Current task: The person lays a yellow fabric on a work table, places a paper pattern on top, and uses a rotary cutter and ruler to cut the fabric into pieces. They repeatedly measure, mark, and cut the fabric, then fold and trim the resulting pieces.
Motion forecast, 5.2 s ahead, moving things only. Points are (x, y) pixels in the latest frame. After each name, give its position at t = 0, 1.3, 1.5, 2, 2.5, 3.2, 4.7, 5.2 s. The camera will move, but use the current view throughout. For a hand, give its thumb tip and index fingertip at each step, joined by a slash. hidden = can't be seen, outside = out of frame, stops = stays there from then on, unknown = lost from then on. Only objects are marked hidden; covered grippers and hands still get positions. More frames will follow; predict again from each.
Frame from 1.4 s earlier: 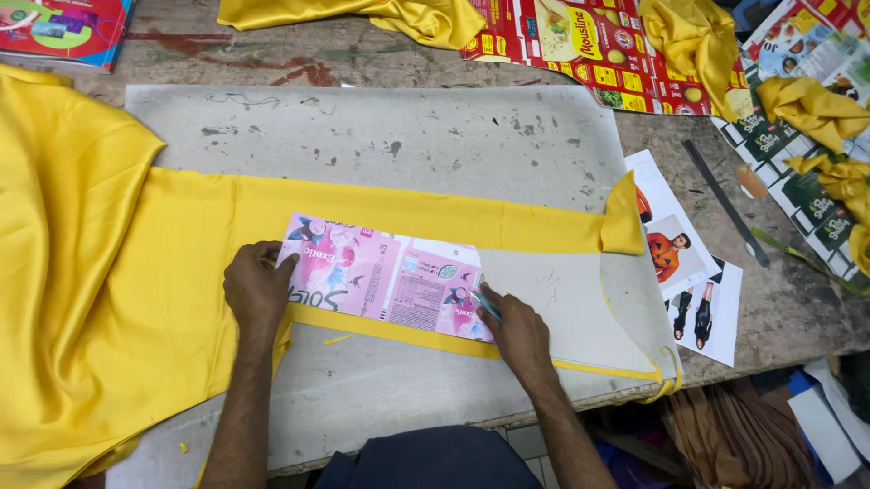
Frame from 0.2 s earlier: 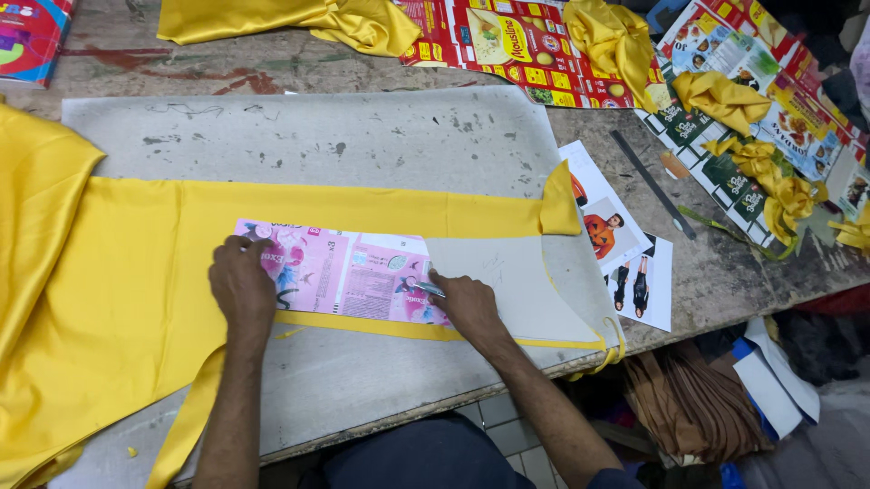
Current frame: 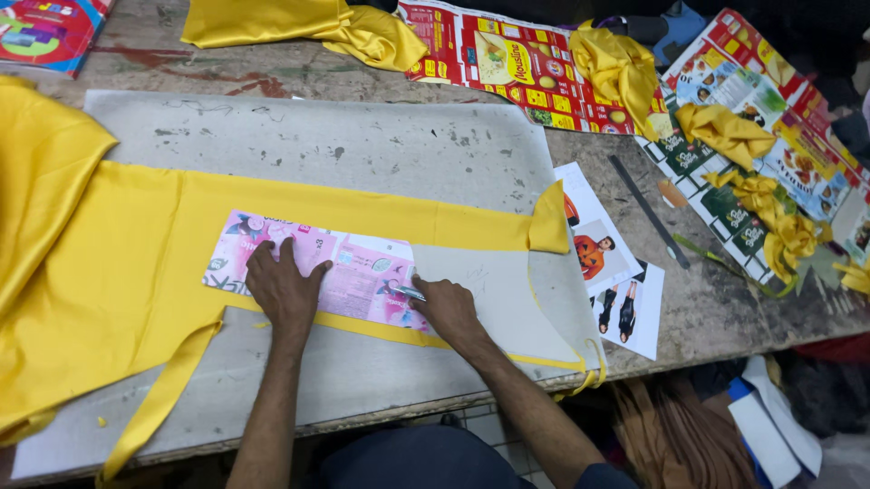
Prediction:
pink printed paper pattern: (324, 270) (339, 272) (339, 272) (339, 272) (339, 272) (339, 272) (337, 278) (423, 231)
teal cutter knife: (411, 292) (280, 208) (287, 210) (383, 232) (416, 234) (504, 248) (417, 381) (287, 356)
left hand: (326, 269)/(289, 244) (354, 248)/(266, 219) (353, 251)/(266, 219) (350, 253)/(264, 220) (414, 255)/(395, 215) (419, 263)/(406, 227) (247, 251)/(231, 258) (293, 174)/(287, 144)
right hand: (410, 307)/(413, 282) (289, 217)/(272, 209) (291, 218)/(274, 210) (398, 238)/(379, 232) (429, 243)/(414, 237) (518, 252)/(498, 248) (423, 399)/(423, 377) (288, 374)/(292, 349)

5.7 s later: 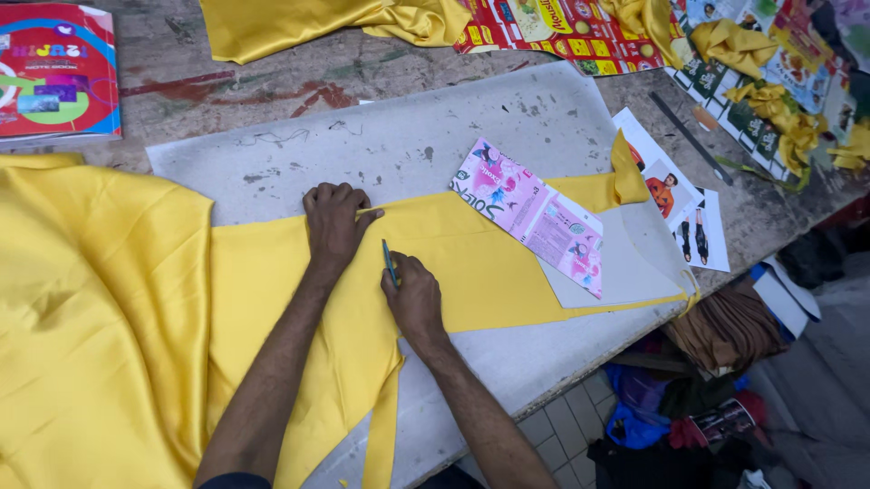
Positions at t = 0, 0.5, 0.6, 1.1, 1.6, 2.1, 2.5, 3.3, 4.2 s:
pink printed paper pattern: (533, 215) (533, 215) (533, 215) (533, 215) (524, 201) (534, 222) (563, 260) (572, 254) (726, 110)
grey cardboard pattern: (618, 265) (618, 265) (618, 265) (618, 265) (618, 265) (585, 268) (582, 275) (568, 283) (709, 59)
teal cutter knife: (389, 262) (391, 283) (402, 336) (517, 297) (571, 246) (612, 206) (633, 237) (655, 221) (576, 327)
yellow fabric sleeve panel: (483, 281) (483, 281) (483, 281) (483, 281) (483, 281) (468, 275) (517, 277) (501, 274) (579, 269)
left hand: (381, 213)/(363, 205) (380, 214)/(363, 210) (380, 212)/(364, 208) (391, 197)/(378, 193) (413, 217)/(406, 192) (418, 248)/(402, 238) (463, 247)/(447, 246) (451, 263)/(429, 254) (539, 251)/(528, 239)
right hand: (385, 270)/(392, 251) (390, 302)/(394, 283) (401, 355)/(405, 331) (513, 308)/(521, 289) (552, 247)/(584, 194) (605, 227)/(606, 215) (631, 264)/(632, 220) (659, 234)/(651, 222) (592, 327)/(570, 315)

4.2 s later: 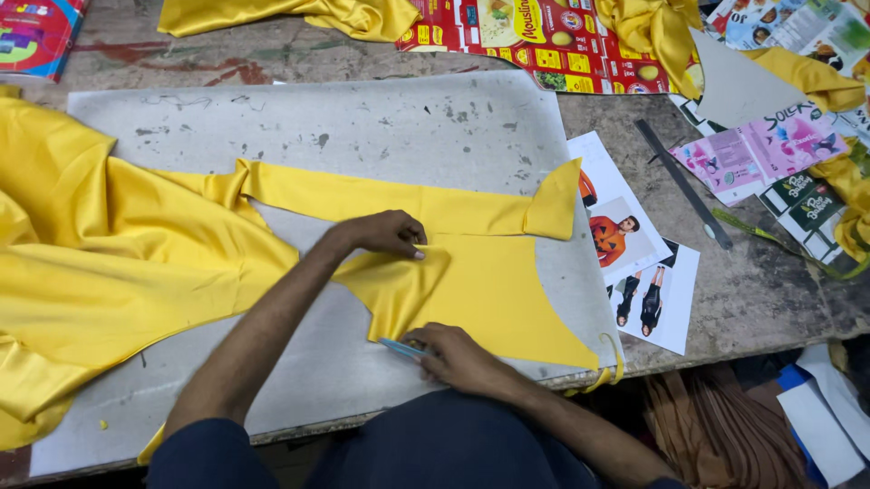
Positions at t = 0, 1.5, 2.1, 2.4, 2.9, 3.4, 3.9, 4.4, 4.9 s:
teal cutter knife: (405, 350) (556, 365) (609, 272) (601, 253) (589, 264) (598, 194) (584, 223) (605, 197) (588, 215)
yellow fabric sleeve panel: (455, 292) (496, 292) (477, 290) (483, 282) (413, 18) (330, 5) stops
curved yellow fabric scrap: (555, 204) (555, 204) (555, 204) (555, 204) (555, 204) (555, 204) (579, 165) (623, 180) (623, 180)
left hand: (417, 263)/(419, 249) (496, 260)/(490, 232) (439, 283)/(408, 271) (476, 239)/(475, 227) outside (470, 189)/(481, 178) (510, 208)/(520, 197) (517, 218)/(533, 211) (521, 209)/(532, 202)
right hand: (423, 356)/(407, 336) (557, 389)/(559, 369) (614, 291)/(614, 274) (600, 270)/(604, 257) (591, 280)/(597, 271) (591, 202)/(593, 184) (591, 233)/(590, 221) (608, 206)/(603, 191) (590, 226)/(593, 217)

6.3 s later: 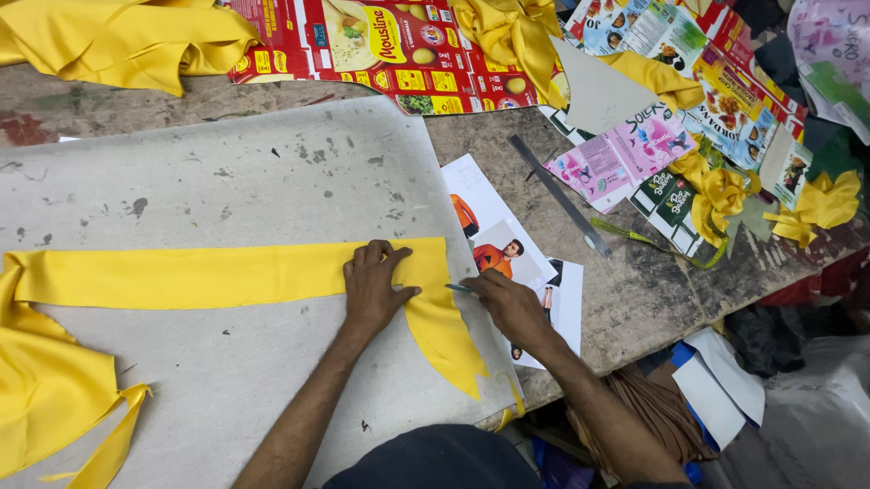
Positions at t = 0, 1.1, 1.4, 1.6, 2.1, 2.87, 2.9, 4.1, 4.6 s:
teal cutter knife: (462, 288) (449, 318) (453, 375) (337, 308) (311, 252) (311, 352) (312, 354) (316, 249) (467, 256)
curved yellow fabric scrap: (443, 333) (443, 333) (457, 448) (398, 477) stops
left hand: (418, 293)/(407, 251) (415, 300)/(407, 254) (321, 269)/(330, 252) (286, 263)/(291, 248) (290, 248)/(307, 232) (301, 245)/(324, 235) (300, 242)/(324, 236) (308, 290)/(306, 273) (308, 292)/(308, 277)
right hand: (475, 298)/(464, 283) (476, 333)/(464, 316) (463, 386)/(462, 375) (338, 315)/(343, 295) (303, 264)/(314, 246) (320, 375)/(318, 346) (324, 371)/(323, 345) (336, 261)/(321, 246) (479, 269)/(468, 255)

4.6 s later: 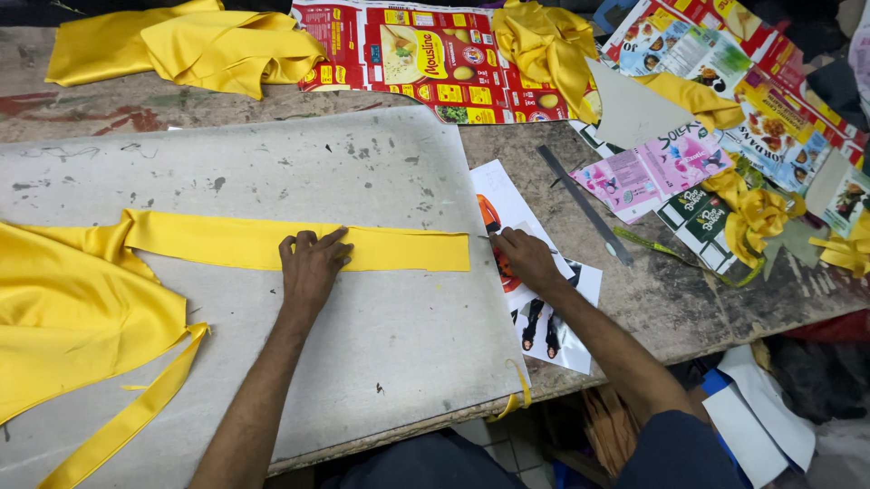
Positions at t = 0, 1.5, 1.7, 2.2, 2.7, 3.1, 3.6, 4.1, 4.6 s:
teal cutter knife: (491, 238) (196, 217) (200, 216) (181, 290) (283, 213) (206, 210) (237, 216) (357, 229) (358, 220)
rectangular yellow fabric strip: hidden (229, 232) (229, 232) (229, 232) (251, 229) (286, 241) stops
left hand: (346, 259)/(347, 246) (171, 217)/(190, 207) (182, 216)/(206, 214) (190, 211)/(214, 210) (107, 204)/(103, 184) (237, 247)/(207, 222) (240, 253)/(208, 225) stops
right hand: (502, 251)/(492, 238) (194, 240)/(204, 217) (198, 242)/(209, 220) (176, 320)/(189, 292) (288, 227)/(282, 210) (219, 219)/(214, 209) (248, 228)/(237, 215) (370, 243)/(358, 228) (371, 222)/(364, 216)

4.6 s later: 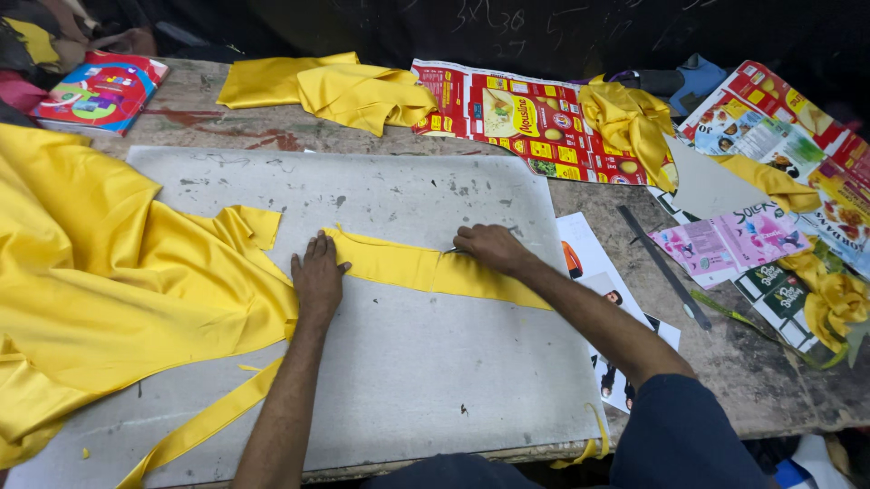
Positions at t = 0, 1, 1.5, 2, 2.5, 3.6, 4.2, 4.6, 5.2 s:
teal cutter knife: (454, 249) (518, 227) (535, 276) (534, 271) (463, 166) (389, 60) (442, 415) outside outside
large yellow satin fabric: (102, 278) (102, 278) (102, 278) (102, 278) (102, 278) (13, 175) outside outside hidden
rectangular yellow fabric strip: (385, 259) (476, 234) (492, 283) (498, 277) (475, 197) (390, 76) (391, 91) stops
rectangular yellow fabric strip: (492, 280) (492, 280) (497, 290) (500, 286) (479, 208) (386, 78) (389, 95) stops
left hand: (346, 266)/(325, 238) (440, 214)/(438, 215) (454, 276)/(445, 258) (324, 387)/(315, 363) (110, 408)/(105, 375) (169, 262)/(144, 224) (70, 322)/(85, 314) (168, 402)/(158, 354) outside
right hand: (466, 252)/(460, 246) (499, 253)/(493, 242) (531, 287)/(542, 273) (534, 280)/(540, 264) (431, 159)/(442, 153) (380, 76)/(395, 61) (434, 417)/(440, 398) outside outside

